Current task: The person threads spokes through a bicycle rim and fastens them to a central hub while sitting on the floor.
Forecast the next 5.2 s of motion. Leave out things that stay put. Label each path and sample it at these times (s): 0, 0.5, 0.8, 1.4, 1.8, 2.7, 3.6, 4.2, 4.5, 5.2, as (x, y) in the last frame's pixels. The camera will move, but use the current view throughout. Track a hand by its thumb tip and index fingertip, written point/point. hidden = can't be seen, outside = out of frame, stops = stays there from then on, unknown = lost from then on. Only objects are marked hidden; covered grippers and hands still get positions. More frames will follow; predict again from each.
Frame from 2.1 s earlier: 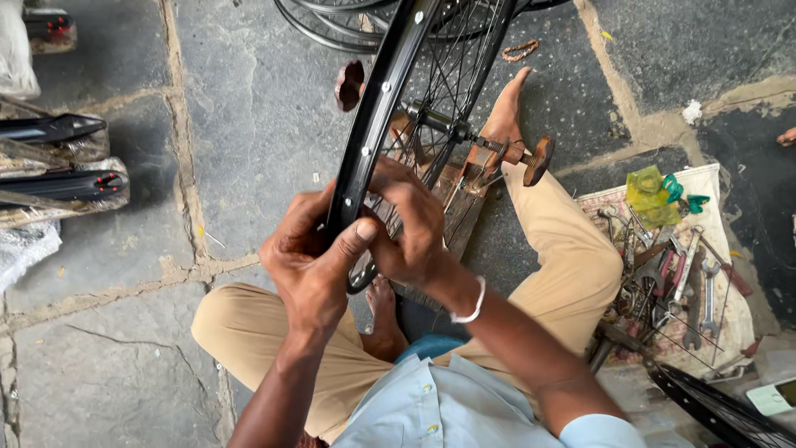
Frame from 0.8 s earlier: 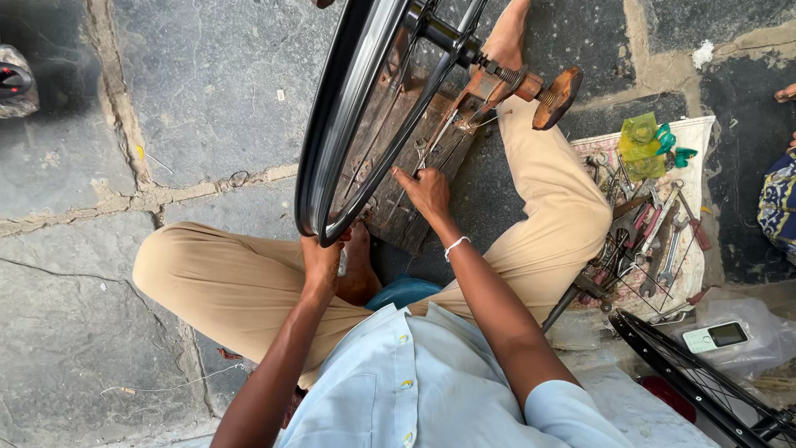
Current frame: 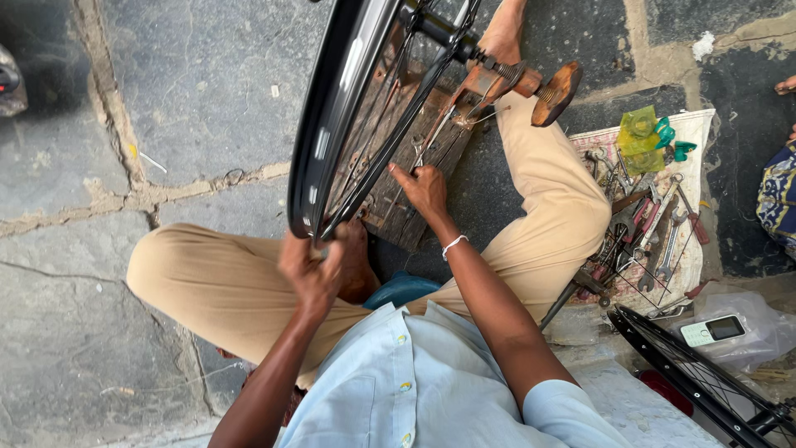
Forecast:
black spoked bicycle wheel: (378, 87) (385, 86) (377, 93) (386, 85) (397, 42) (415, 43) (418, 28) (421, 36) (427, 27) (418, 82)
small round metal spoke key: hidden hidden hidden (365, 205) hidden hidden hidden hidden hidden (440, 180)
left hand: (334, 227)/(327, 215) (359, 181)/(307, 134) (340, 230)/(325, 207) (337, 241)/(316, 211) (342, 221)/(296, 159) (353, 219)/(313, 121) (349, 219)/(290, 127) (357, 217)/(315, 135) (362, 202)/(315, 121) (265, 203)/(298, 200)
right hand: (390, 168)/(418, 190) (393, 167)/(418, 187) (390, 169)/(418, 191) (372, 212)/(375, 193) (359, 197)/(319, 126) (352, 140)/(356, 99) (385, 115)/(383, 90) (307, 170)/(329, 127) (346, 212)/(369, 146) (437, 178)/(438, 188)

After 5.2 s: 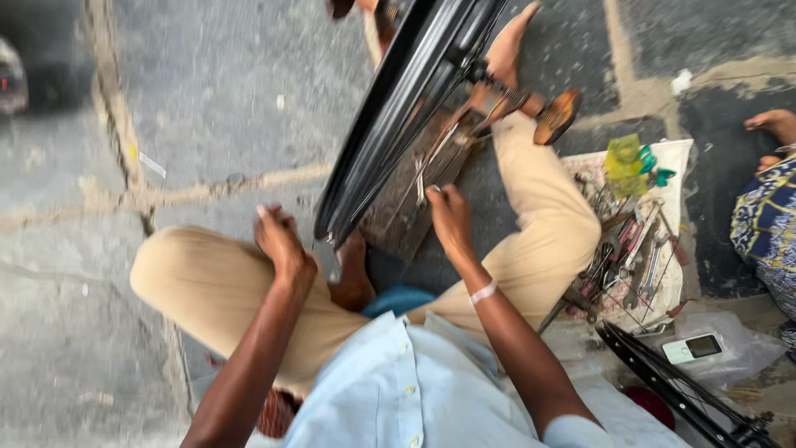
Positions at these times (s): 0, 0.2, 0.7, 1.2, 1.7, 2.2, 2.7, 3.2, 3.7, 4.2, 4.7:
black spoked bicycle wheel: (417, 97) (414, 102) (403, 107) (404, 105) (403, 103) (411, 95) (403, 98) (421, 73) (440, 29) (440, 45) (439, 44)
small round metal spoke key: (434, 190) hidden hidden hidden hidden hidden hidden hidden hidden hidden (417, 99)
left hand: (266, 205)/(298, 203) (283, 203)/(300, 200) (351, 229)/(355, 226) (362, 226)/(356, 218) (356, 227)/(356, 226) (381, 209)/(340, 164) (361, 225)/(352, 218) (351, 231)/(324, 184) (368, 202)/(335, 148) (375, 201)/(328, 129) (300, 183)/(284, 106)
right hand: (431, 188)/(432, 198) (402, 193)/(421, 209) (393, 184)/(419, 207) (394, 188)/(421, 206) (393, 189)/(420, 208) (397, 186)/(424, 205) (396, 185)/(421, 204) (355, 208)/(355, 190) (351, 174)/(339, 134) (338, 183)/(381, 141) (420, 133)/(424, 100)

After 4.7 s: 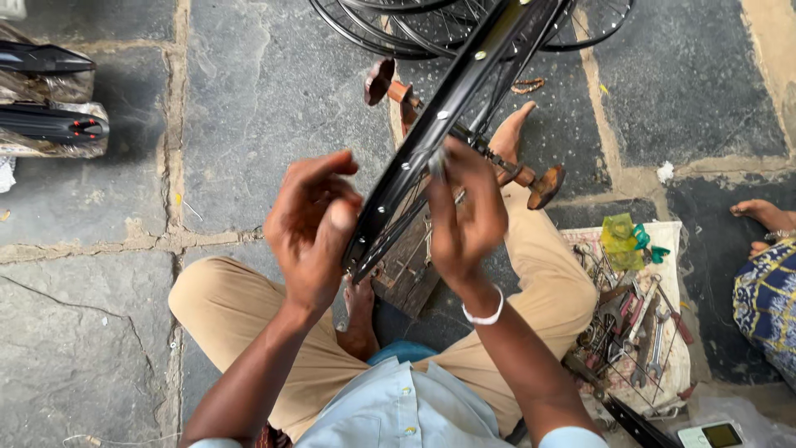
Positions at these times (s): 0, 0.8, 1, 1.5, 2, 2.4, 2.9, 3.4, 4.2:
black spoked bicycle wheel: (455, 124) (461, 123) (461, 124) (451, 116) (459, 122) (461, 121) (466, 123) (464, 122) (436, 177)
small round metal spoke key: (437, 162) hidden hidden hidden hidden hidden hidden hidden (451, 282)
left hand: (350, 210)/(343, 158) (393, 242)/(369, 189) (400, 244)/(382, 182) (392, 240)/(359, 207) (402, 237)/(366, 179) (401, 241)/(380, 192) (404, 236)/(375, 189) (427, 213)/(374, 122) (370, 231)/(368, 231)
right hand: (437, 185)/(441, 163) (374, 210)/(391, 180) (384, 240)/(409, 202) (411, 216)/(360, 180) (390, 210)/(404, 176) (405, 219)/(400, 168) (379, 218)/(406, 193) (436, 187)/(437, 171) (451, 290)/(450, 289)

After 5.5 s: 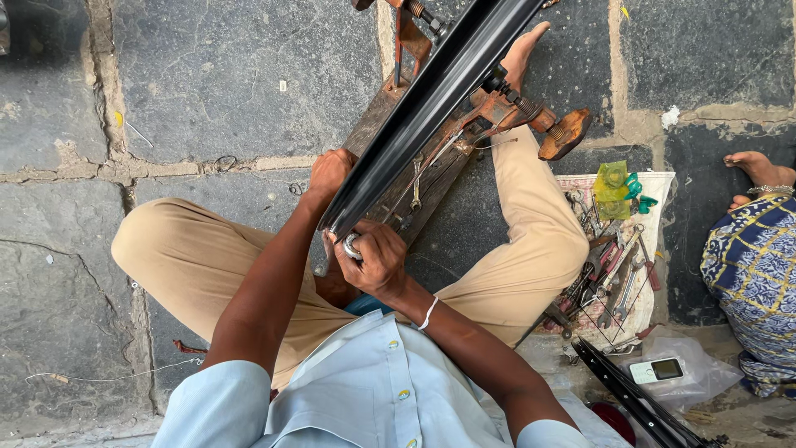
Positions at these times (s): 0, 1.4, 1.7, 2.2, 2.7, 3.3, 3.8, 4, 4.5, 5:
black spoked bicycle wheel: (435, 100) (409, 109) (415, 106) (463, 92) (499, 66) (551, 52) (546, 12) (544, 8) (514, 45) (511, 73)
small round metal spoke key: (352, 246) (357, 229) (363, 252) (393, 203) hidden hidden hidden hidden (450, 140) hidden
left hand: (366, 157)/(356, 166) (350, 168)/(346, 163) (350, 166)/(346, 164) (332, 94)/(350, 100) (392, 193)/(380, 181) (383, 213)/(390, 161) (383, 206)/(384, 186) (384, 206)/(384, 186) (390, 199)/(385, 167) (376, 187)/(373, 162)
right hand: (333, 239)/(355, 248) (349, 221)/(362, 227) (345, 248)/(364, 254) (385, 214)/(402, 185) (386, 196)/(384, 162) (470, 144)/(499, 102) (424, 123)/(472, 130) (475, 119)/(501, 95) (444, 159)/(468, 121) (399, 210)/(391, 159)

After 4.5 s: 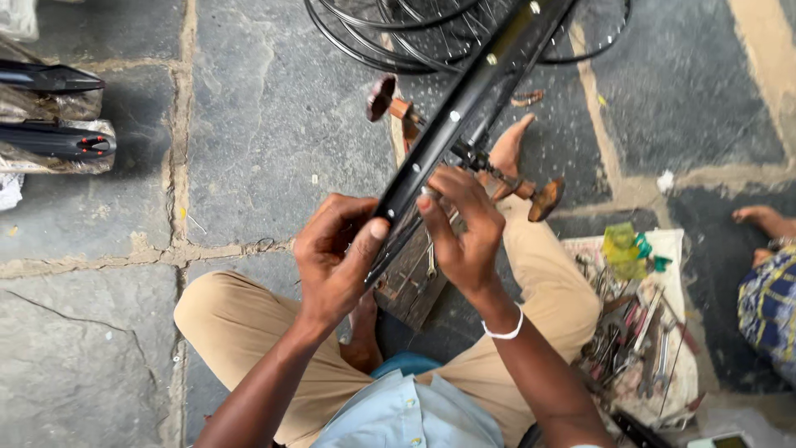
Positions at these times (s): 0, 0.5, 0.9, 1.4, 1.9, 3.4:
black spoked bicycle wheel: (460, 129) (462, 146) (468, 147) (469, 147) (474, 148) (435, 204)
small round metal spoke key: (429, 193) hidden hidden hidden hidden (409, 311)
left hand: (386, 231)/(383, 211) (376, 224)/(375, 210) (385, 229)/(381, 217) (388, 222)/(379, 215) (390, 199)/(398, 203) (382, 246)/(379, 245)
right hand: (426, 206)/(440, 180) (392, 238)/(386, 204) (410, 245)/(373, 201) (383, 223)/(382, 207) (411, 228)/(426, 198) (405, 319)/(411, 314)

